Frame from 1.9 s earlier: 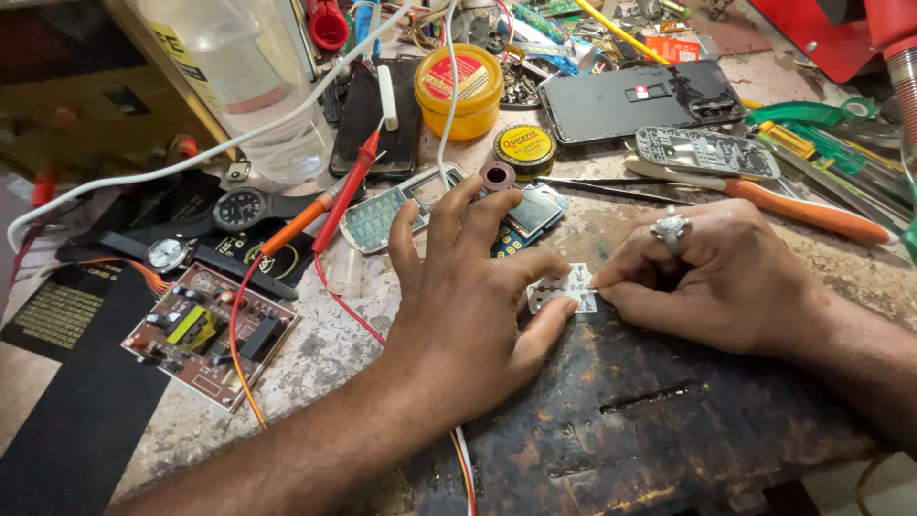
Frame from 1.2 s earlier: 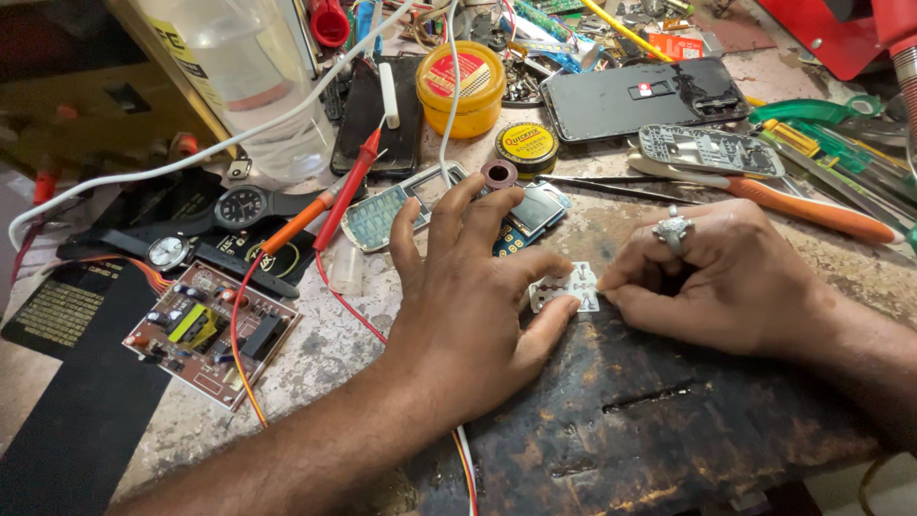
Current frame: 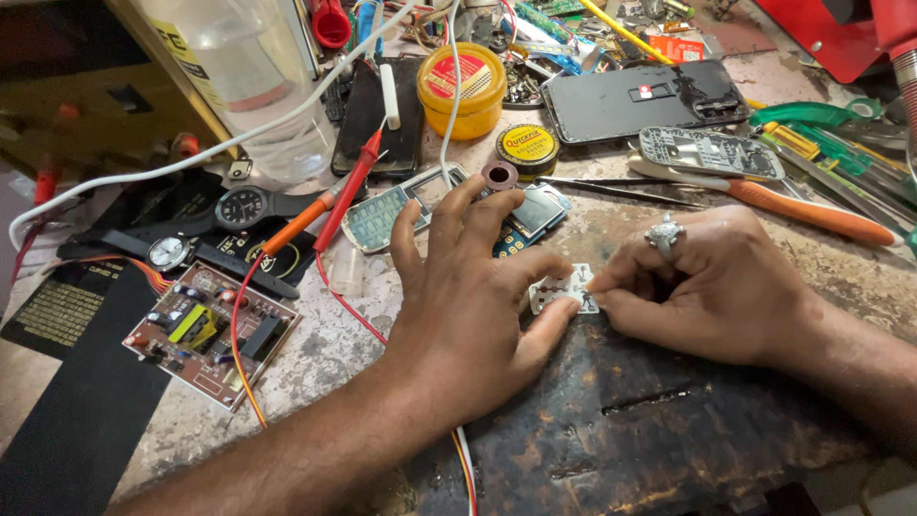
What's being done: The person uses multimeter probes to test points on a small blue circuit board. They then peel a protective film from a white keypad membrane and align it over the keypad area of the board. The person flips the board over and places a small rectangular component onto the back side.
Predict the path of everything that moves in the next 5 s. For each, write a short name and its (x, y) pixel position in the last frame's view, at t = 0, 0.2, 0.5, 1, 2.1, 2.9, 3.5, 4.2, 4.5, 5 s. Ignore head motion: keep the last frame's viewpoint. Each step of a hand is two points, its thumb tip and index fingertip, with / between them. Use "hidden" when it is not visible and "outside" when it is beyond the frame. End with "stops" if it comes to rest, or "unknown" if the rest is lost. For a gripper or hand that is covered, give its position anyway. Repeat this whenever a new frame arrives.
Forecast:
white keypad membrane: (565, 290) (564, 290) (559, 289) (574, 294) (580, 295) stops
left hand: (569, 314)/(558, 278) (569, 315)/(555, 279) (569, 313)/(545, 281) (546, 308)/(544, 289) (554, 308)/(551, 291) (558, 307)/(551, 292) (567, 305)/(556, 289) (567, 305)/(557, 286) (566, 308)/(556, 284) (556, 307)/(557, 285)
right hand: (608, 301)/(602, 287) (613, 306)/(608, 297) (619, 285)/(611, 275) (612, 276)/(614, 266) (604, 273)/(604, 261) (609, 265)/(599, 252) (606, 267)/(604, 258) (610, 271)/(605, 265) (610, 291)/(604, 282) (625, 246)/(618, 221)

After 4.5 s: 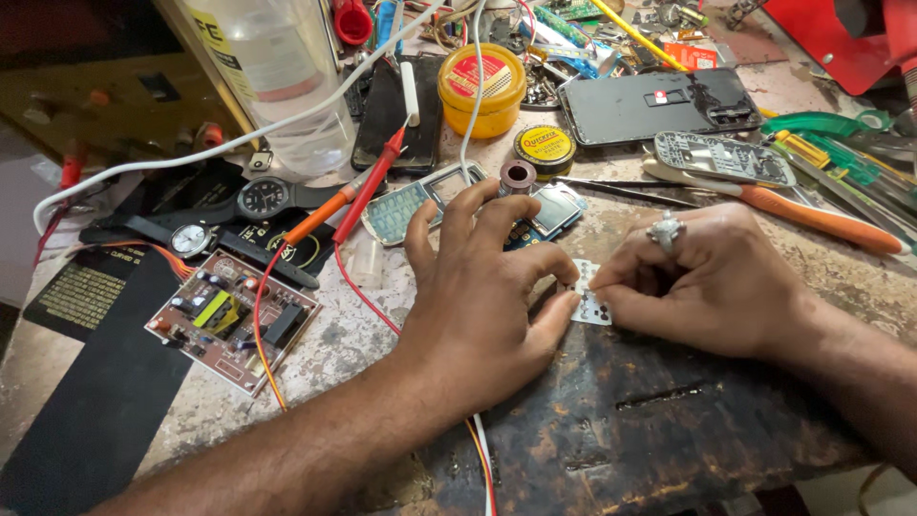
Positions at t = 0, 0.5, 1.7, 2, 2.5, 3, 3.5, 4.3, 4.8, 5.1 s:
white keypad membrane: (587, 294) (592, 291) (589, 287) (608, 280) (614, 234) (607, 233) (609, 229) (593, 246) (588, 236) (594, 231)
blue phone circuit board with screen: (545, 222) (545, 222) (545, 222) (545, 222) (545, 222) (543, 227) (535, 181) (600, 195) (586, 184) (593, 183)
scrap of protective film: hidden (614, 238) hidden hidden (638, 251) (638, 251) (638, 251) hidden hidden hidden
left hand: (572, 308)/(564, 284) (563, 306)/(565, 285) (566, 308)/(562, 284) (575, 299)/(583, 266) (530, 237)/(520, 155) (535, 266)/(514, 187) (539, 230)/(540, 181) (581, 257)/(591, 212) (568, 244)/(572, 201) (574, 243)/(582, 199)
right hand: (616, 293)/(610, 284) (632, 249)/(625, 224) (641, 254)/(632, 240) (643, 238)/(629, 205) (655, 237)/(651, 218) (646, 222)/(641, 209) (654, 226)/(646, 186) (642, 233)/(666, 180) (639, 245)/(651, 192) (645, 229)/(656, 191)

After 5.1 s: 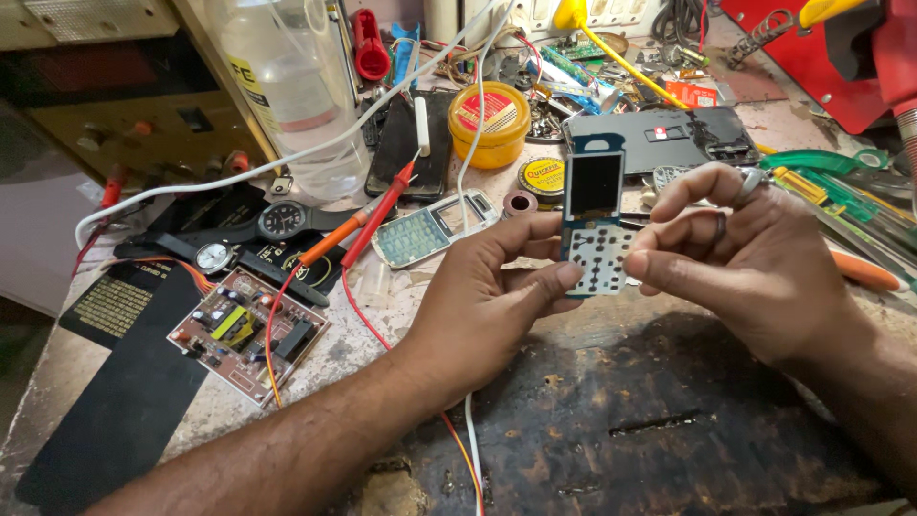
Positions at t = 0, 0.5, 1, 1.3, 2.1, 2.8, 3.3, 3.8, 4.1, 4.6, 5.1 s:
left hand: (575, 272)/(584, 229) (575, 266)/(589, 233) (578, 275)/(592, 235) (577, 276)/(589, 232) (571, 274)/(577, 237) (568, 273)/(571, 237) (569, 270)/(573, 249) (567, 267)/(568, 252) stops
right hand: (645, 260)/(657, 223) (648, 253)/(662, 224) (651, 251)/(655, 226) (648, 253)/(649, 228) (638, 262)/(640, 238) (633, 261)/(639, 241) (631, 264)/(635, 243) (628, 266)/(631, 249) (629, 267)/(631, 248) (626, 270)/(632, 251) (624, 268)/(638, 235)

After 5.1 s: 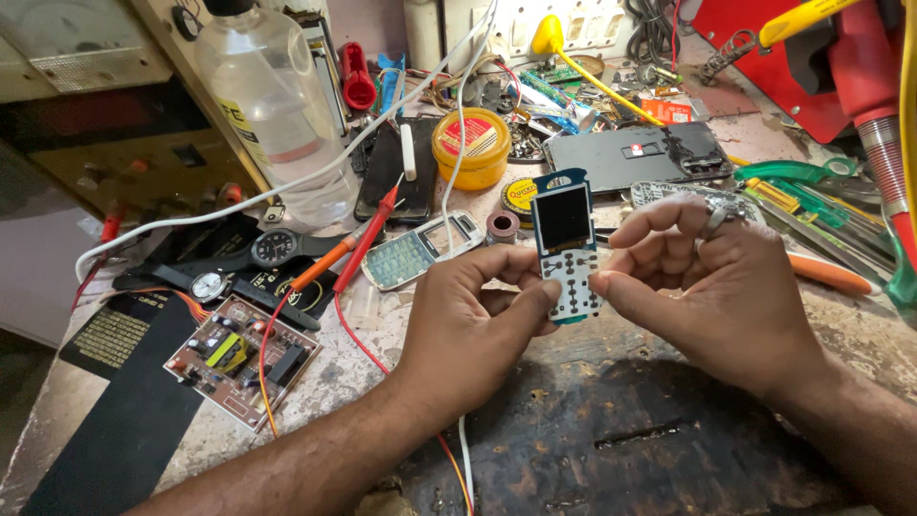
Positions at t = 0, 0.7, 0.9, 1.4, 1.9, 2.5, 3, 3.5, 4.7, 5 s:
white keypad membrane: (572, 284) (573, 286) (573, 285) (575, 288) (577, 285) (579, 286) (577, 284) (573, 270) (544, 257) (540, 260)
blue phone circuit board with screen: (566, 247) (567, 248) (569, 248) (571, 250) (572, 248) (578, 249) (574, 245) (568, 233) (549, 221) (540, 222)
left hand: (557, 290)/(553, 269) (559, 291)/(559, 276) (559, 290)/(559, 277) (558, 295)/(566, 280) (561, 290)/(570, 267) (566, 290)/(573, 255) (570, 293)/(571, 274) (563, 286)/(567, 262) (536, 264)/(540, 241) (536, 249)/(529, 246)
right hand: (608, 281)/(620, 248) (605, 282)/(620, 244) (605, 281)/(618, 244) (607, 282)/(602, 243) (615, 283)/(599, 264) (617, 266)/(602, 265) (627, 260)/(602, 263) (612, 294)/(592, 252) (571, 234)/(565, 254) (566, 234)/(558, 256)

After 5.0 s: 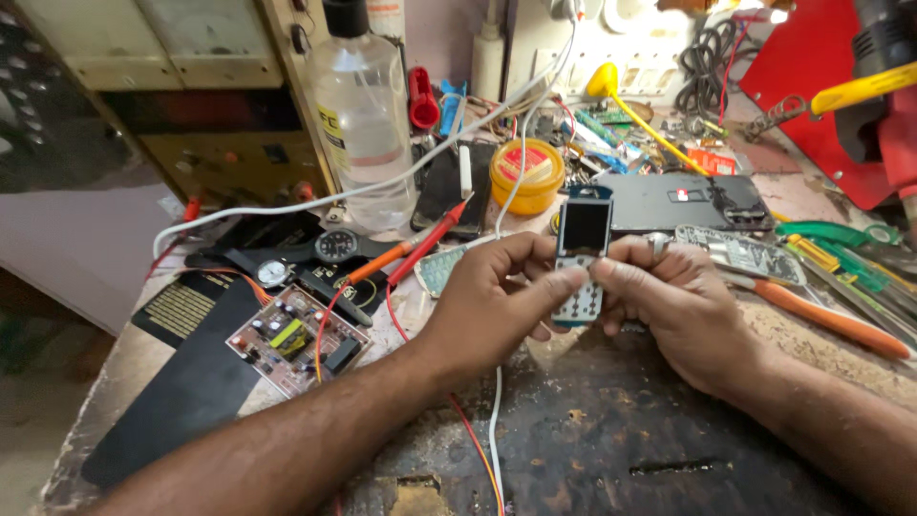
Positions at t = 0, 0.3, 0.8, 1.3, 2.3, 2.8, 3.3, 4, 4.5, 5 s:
white keypad membrane: (577, 291) (567, 307) (570, 312) (574, 293) (575, 312) (583, 329) (573, 334) (618, 360) (591, 300) hidden
blue phone circuit board with screen: (582, 255) (569, 270) (570, 278) (573, 260) (577, 278) (591, 296) (583, 302) (630, 329) (588, 269) (573, 263)
left hand: (577, 280)/(569, 277) (575, 286)/(560, 294) (572, 290)/(569, 293) (561, 283)/(562, 277) (565, 298)/(569, 279) (564, 321)/(575, 295) (565, 312)/(585, 300) (603, 344)/(625, 307) (575, 304)/(573, 267) (588, 323)/(578, 267)
right hand: (604, 270)/(594, 290) (594, 285)/(589, 310) (600, 285)/(603, 319) (581, 289)/(583, 299) (601, 286)/(591, 254) (683, 192)/(664, 186) (662, 210)/(645, 219) (701, 162)/(726, 136) (600, 317)/(613, 307) (597, 315)/(601, 267)

